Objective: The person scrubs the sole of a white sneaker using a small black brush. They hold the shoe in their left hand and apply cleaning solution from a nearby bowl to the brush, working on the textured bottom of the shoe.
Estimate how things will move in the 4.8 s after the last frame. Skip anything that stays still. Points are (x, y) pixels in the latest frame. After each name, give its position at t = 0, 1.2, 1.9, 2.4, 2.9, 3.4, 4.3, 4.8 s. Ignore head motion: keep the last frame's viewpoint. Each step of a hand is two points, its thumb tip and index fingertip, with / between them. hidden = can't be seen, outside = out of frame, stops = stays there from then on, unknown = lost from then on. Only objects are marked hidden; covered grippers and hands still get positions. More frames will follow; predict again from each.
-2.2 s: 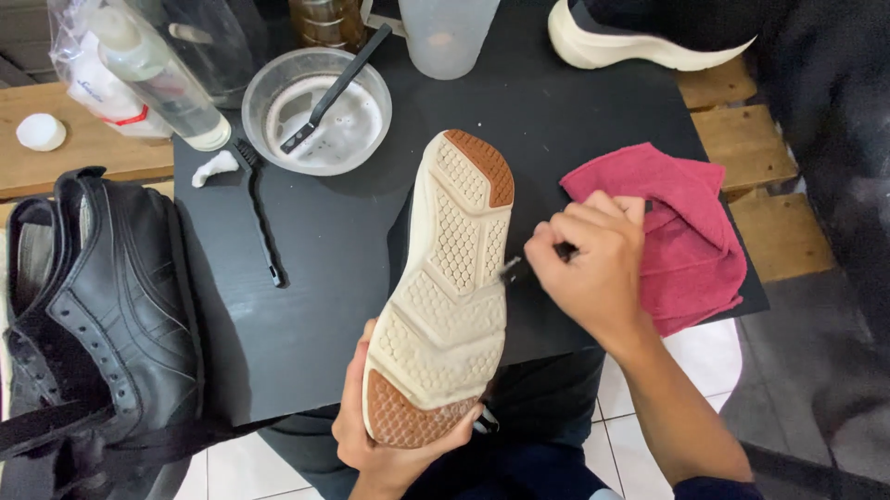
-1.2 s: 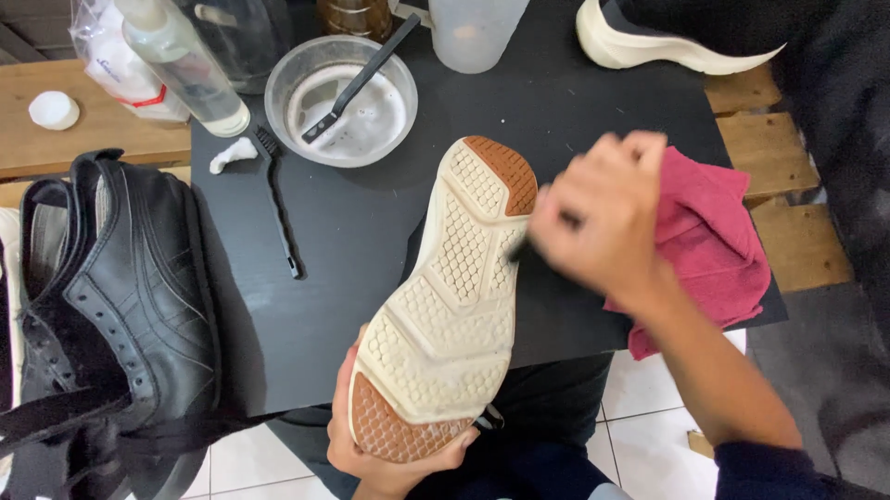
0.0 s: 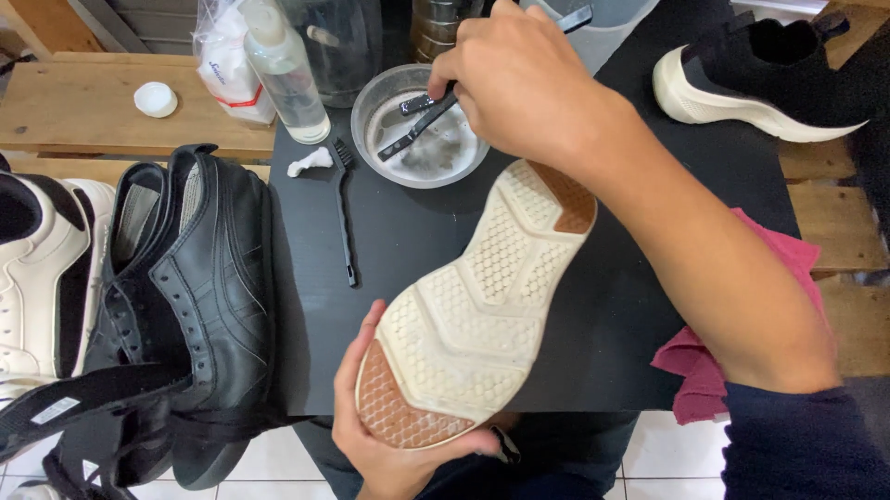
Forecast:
sneaker with white and brown sole: (470, 306) (481, 308) (490, 314) (492, 314) (493, 313) (493, 315) (496, 319) (497, 321)
small black scrubbing brush: (448, 96) (622, 231) (598, 268) (595, 271) (606, 247) (617, 221) (586, 290) (584, 293)
left hand: (491, 450)/(366, 327) (501, 430)/(380, 338) (514, 429)/(394, 346) (520, 431)/(397, 344) (521, 432)/(400, 347) (517, 431)/(401, 349) (526, 437)/(402, 353) (530, 436)/(405, 356)
right hand: (463, 79)/(439, 95) (594, 205)/(631, 220) (578, 244)/(606, 264) (583, 250)/(600, 268) (603, 227)/(619, 244) (609, 205)/(625, 223) (568, 270)/(598, 284) (567, 273)/(593, 288)

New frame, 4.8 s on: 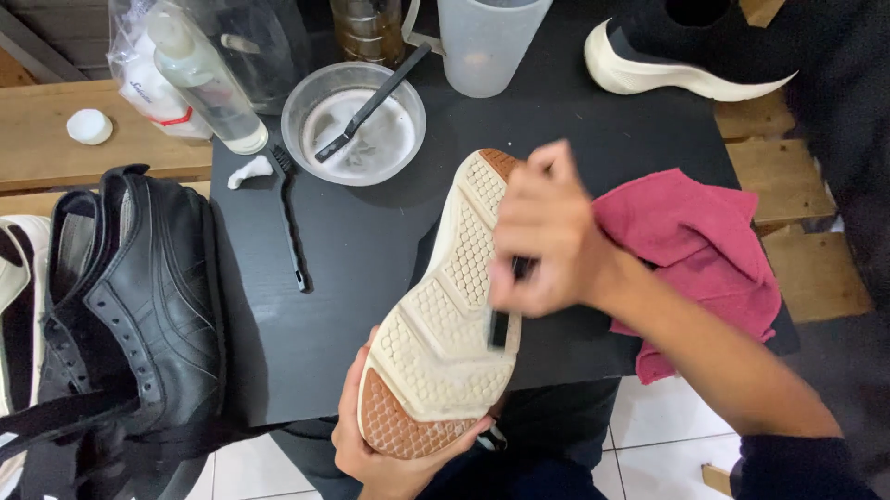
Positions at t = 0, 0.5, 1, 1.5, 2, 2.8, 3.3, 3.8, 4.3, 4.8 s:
small black scrubbing brush: (520, 268) (535, 239) (548, 227) (558, 201) (557, 202) (563, 195) (566, 181) (552, 227) (551, 254) (577, 206)
right hand: (502, 250)/(528, 262) (529, 223)/(547, 243) (538, 209)/(556, 225) (545, 177)/(561, 196) (535, 180)/(563, 194) (542, 175)/(571, 188) (545, 163)/(568, 178) (544, 199)/(556, 220) (538, 225)/(558, 247) (564, 177)/(588, 210)

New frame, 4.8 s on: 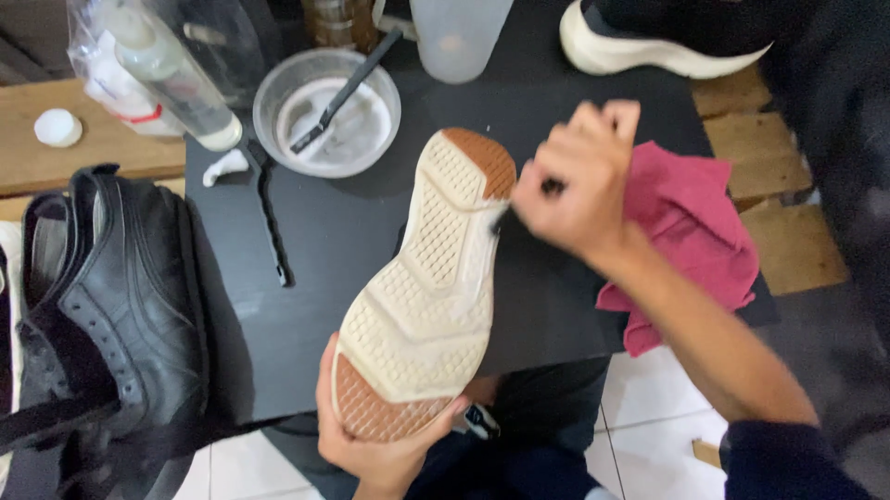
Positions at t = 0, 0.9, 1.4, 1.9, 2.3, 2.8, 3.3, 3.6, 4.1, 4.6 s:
small black scrubbing brush: (549, 187) (527, 219) (541, 195) (537, 185) (537, 185) (558, 183) (539, 212) (535, 246) (536, 223) (537, 180)
left hand: (459, 399)/(338, 344) (475, 393)/(344, 352) (481, 391)/(346, 353) (479, 392)/(347, 352) (476, 390)/(346, 352) (473, 394)/(343, 352) stops
right hand: (535, 160)/(560, 191) (517, 194)/(535, 224) (530, 170)/(542, 203) (530, 160)/(544, 189) (525, 166)/(541, 199) (545, 166)/(559, 201) (525, 188)/(537, 217) (519, 217)/(542, 244) (530, 189)/(549, 221) (525, 157)/(550, 182)

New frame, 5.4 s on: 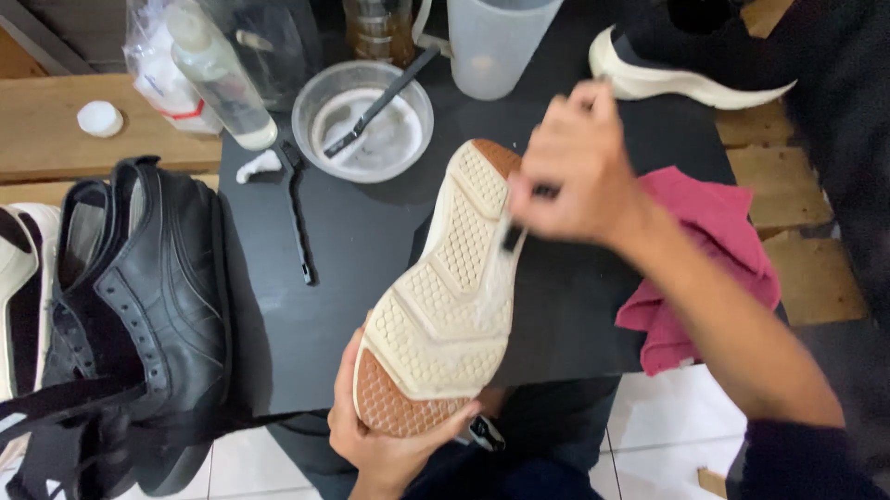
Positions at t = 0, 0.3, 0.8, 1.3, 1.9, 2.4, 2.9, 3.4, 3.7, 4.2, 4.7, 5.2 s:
small black scrubbing brush: (544, 192) (542, 179) (529, 224) (537, 244) (537, 251) (536, 229) (549, 189) (546, 177) (545, 180) (562, 196) (552, 238) (542, 254)
right hand: (522, 164)/(547, 187) (516, 152)/(544, 174) (507, 196)/(523, 223) (515, 216)/(540, 236) (517, 221)/(546, 239) (527, 206)/(541, 231) (534, 170)/(546, 189) (528, 158)/(552, 178) (528, 159)/(554, 181) (547, 174)/(561, 199) (535, 212)/(554, 241) (527, 224)/(551, 253)

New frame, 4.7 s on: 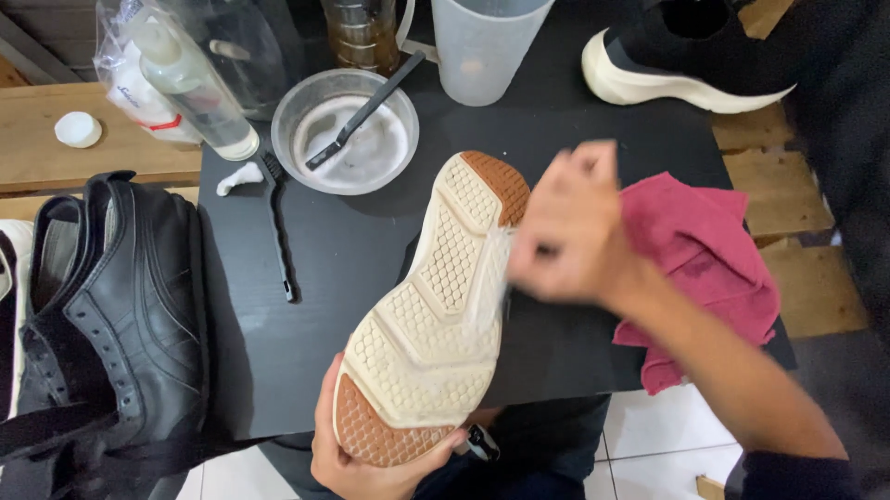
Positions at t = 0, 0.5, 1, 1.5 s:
small black scrubbing brush: (544, 251) (533, 268) (540, 249) (557, 190)
right hand: (526, 224)/(546, 254) (518, 237)/(542, 267) (537, 213)/(553, 246) (547, 164)/(572, 198)

